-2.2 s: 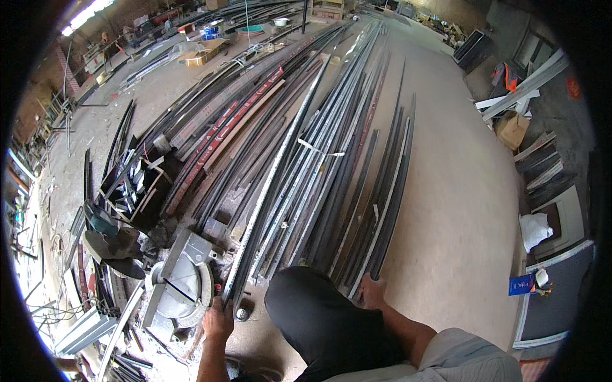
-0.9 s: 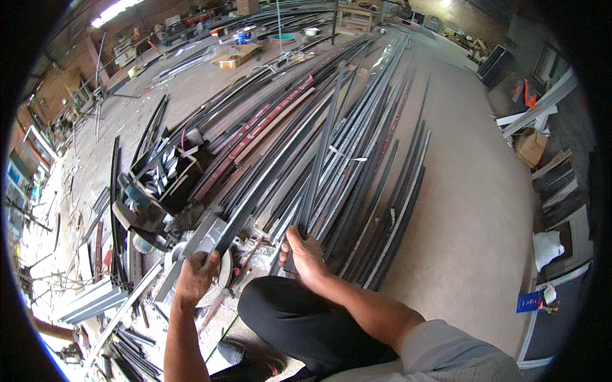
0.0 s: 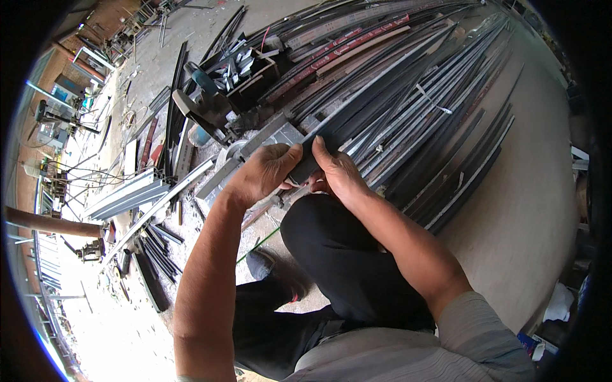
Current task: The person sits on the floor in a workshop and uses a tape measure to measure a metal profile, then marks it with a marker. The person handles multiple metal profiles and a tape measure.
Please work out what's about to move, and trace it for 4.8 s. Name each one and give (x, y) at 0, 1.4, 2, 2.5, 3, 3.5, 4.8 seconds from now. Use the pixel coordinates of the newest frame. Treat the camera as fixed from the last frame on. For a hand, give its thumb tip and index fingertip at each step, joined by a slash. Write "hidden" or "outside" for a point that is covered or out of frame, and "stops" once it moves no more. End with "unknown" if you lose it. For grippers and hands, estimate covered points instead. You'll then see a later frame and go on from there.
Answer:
long dark metal profile with white printed film: (354, 102) (366, 100) (362, 99) (342, 124) (344, 127) (345, 128) (318, 139)
long dark grey metal profile: (363, 115) (370, 111) (364, 107) (350, 128) (351, 130) (350, 131) (323, 136)
left hand: (301, 144)/(303, 165) (308, 155)/(299, 173) (257, 217)/(241, 216) (221, 258)/(211, 253) (226, 252)/(228, 258) (254, 248)/(237, 252) (237, 236)/(223, 235)
right hand: (320, 135)/(310, 167) (314, 143)/(305, 177) (327, 114)/(319, 123) (305, 134)/(304, 141) (306, 144)/(318, 153) (308, 143)/(325, 154) (343, 173)/(354, 187)

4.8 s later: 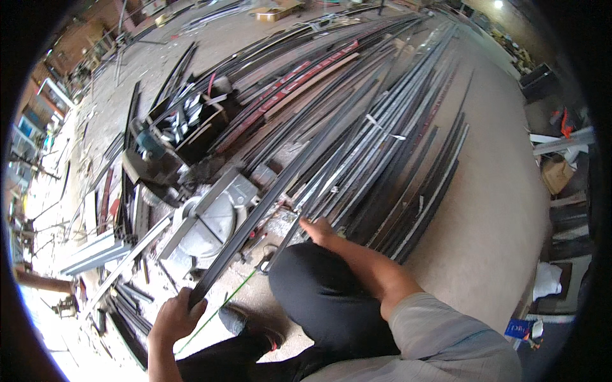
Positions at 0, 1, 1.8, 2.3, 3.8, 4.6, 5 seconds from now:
long dark metal profile with white printed film: (271, 196) (276, 181) (268, 183) (244, 195) (304, 188) (284, 209) (299, 194)
long dark grey metal profile: (274, 199) (280, 183) (271, 186) (248, 199) (308, 194) (288, 215) (303, 200)
thin flat dark grey metal strip: (339, 155) (351, 142) (359, 137) (328, 144) (379, 92) (379, 92) (330, 119)
left hand: (206, 303)/(192, 302) (198, 301)/(186, 298) (187, 294)/(174, 286) (181, 291)/(166, 287) (193, 318)/(175, 312) (192, 321)/(176, 316) (190, 324)/(173, 317)
right hand: (300, 218)/(314, 229) (298, 214)/(302, 223) (297, 201)/(302, 204) (284, 199)/(293, 202) (294, 179)/(293, 182) (297, 215)/(298, 220) (277, 199)/(279, 204)

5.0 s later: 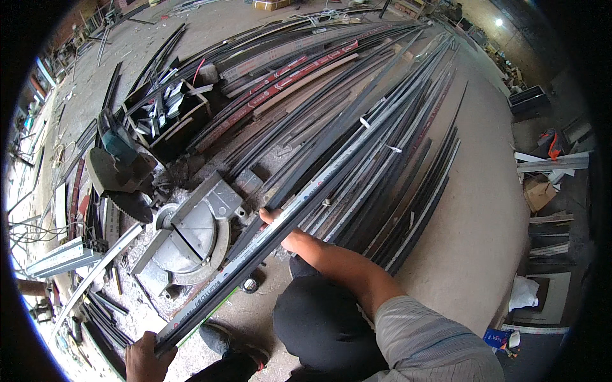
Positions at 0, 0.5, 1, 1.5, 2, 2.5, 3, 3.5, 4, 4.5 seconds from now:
long dark metal profile with white printed film: (292, 210) (303, 202) (293, 220) (282, 233) (280, 235) (278, 237) (276, 232) (274, 226) (258, 257) (215, 312)
long dark grey metal profile: (296, 217) (308, 209) (297, 226) (287, 239) (285, 241) (283, 243) (281, 237) (279, 232) (262, 265) (220, 320)
thin flat dark grey metal strip: (337, 129) (327, 125) (311, 138) (298, 125) (297, 124) (289, 124) (299, 115) stops
left hand: (174, 354)/(155, 348) (174, 350)/(159, 347) (179, 352)/(159, 347) (181, 354)/(163, 348) (182, 353)/(162, 347) (176, 350)/(157, 339) (175, 341)/(155, 331) (180, 345)/(158, 337) (176, 346)/(160, 342) (164, 367)/(126, 349)
right hand: (262, 209)/(264, 214) (259, 189)/(262, 199) (247, 207)/(250, 213) (259, 171)/(261, 169) (247, 182)/(250, 188) (237, 173)/(240, 183) (247, 167)/(247, 172) (313, 207)/(311, 208) (252, 259)/(246, 224) (227, 297)/(233, 272)

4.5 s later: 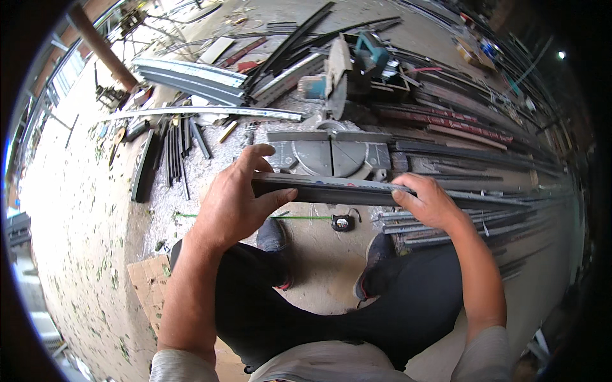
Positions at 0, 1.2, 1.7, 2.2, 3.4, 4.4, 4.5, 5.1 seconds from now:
long dark metal profile with white printed film: (392, 191) (381, 189) (381, 189) (382, 188) (383, 191) stops
left hand: (290, 195)/(270, 154) (286, 194)/(296, 188) (287, 195)/(295, 189) (287, 197)/(296, 190) (288, 198)/(297, 193) (291, 206)/(263, 171) (291, 206)/(262, 171) (293, 207)/(257, 170)
right hand: (393, 194)/(396, 188) (407, 191)/(414, 185) (407, 194)/(414, 185) (409, 195)/(416, 186) (409, 199)/(418, 188) (404, 205)/(412, 190) (403, 207)/(412, 190) (395, 213)/(402, 189)

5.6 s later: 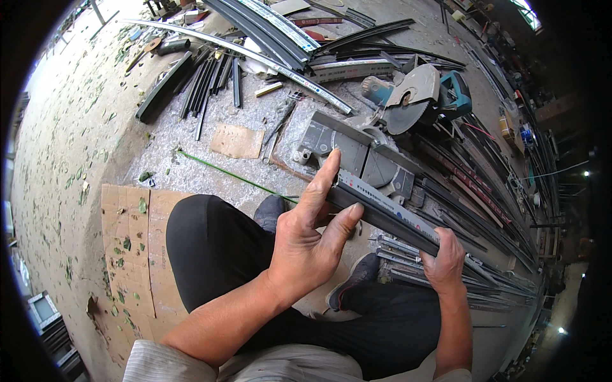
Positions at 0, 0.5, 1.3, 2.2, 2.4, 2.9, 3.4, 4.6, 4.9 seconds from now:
long dark metal profile with white printed film: (427, 232) (430, 234) (455, 255) (463, 246) (455, 241) (445, 241) (435, 240) (432, 230) (426, 226)
long dark grey metal profile: (423, 242) (425, 244) (453, 261) (459, 251) (451, 246) (442, 245) (432, 244) (430, 233) (423, 229)
left hand: (358, 213)/(335, 152) (361, 216)/(335, 151) (314, 180)/(323, 183) (351, 124)/(351, 150) (331, 128)/(332, 148) (309, 124)/(301, 145) (283, 124)/(278, 140) (316, 174)/(311, 151) (312, 166)/(299, 154)
right hand: (421, 250)/(435, 230) (427, 249)/(438, 231) (412, 229)/(415, 229) (418, 208)/(426, 205) (414, 211)/(420, 203) (397, 214)/(403, 206) (369, 217)/(381, 204) (351, 206)/(357, 190) (352, 208)/(358, 191)

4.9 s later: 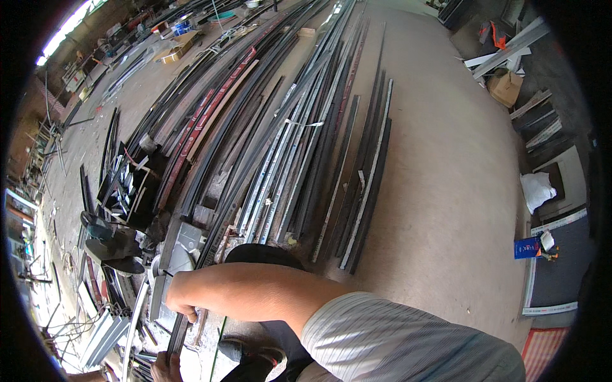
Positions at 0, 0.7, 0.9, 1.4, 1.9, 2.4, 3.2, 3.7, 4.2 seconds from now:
long dark metal profile with white printed film: (220, 218) (225, 242) (227, 239) (208, 262) (190, 300) (180, 317) (181, 312) (180, 311) (182, 308)
long dark grey metal profile: (224, 220) (229, 244) (231, 240) (212, 266) (194, 303) (184, 319) (184, 314) (183, 313) (185, 309)
left hand: (173, 356)/(171, 357) (184, 353)/(186, 360) (185, 352)/(185, 359) (186, 349)/(181, 352) (189, 340)/(177, 339) (178, 343)/(171, 342) (178, 345)/(172, 344) (180, 339)/(175, 337) (187, 344)/(186, 339)
right hand: (198, 322)/(190, 308) (211, 322)/(202, 308) (211, 321)/(204, 307) (207, 312)/(201, 296) (201, 307)/(193, 292) (199, 304)/(187, 294) (207, 295)/(192, 287) (205, 307)/(198, 282) (209, 293)/(198, 282)

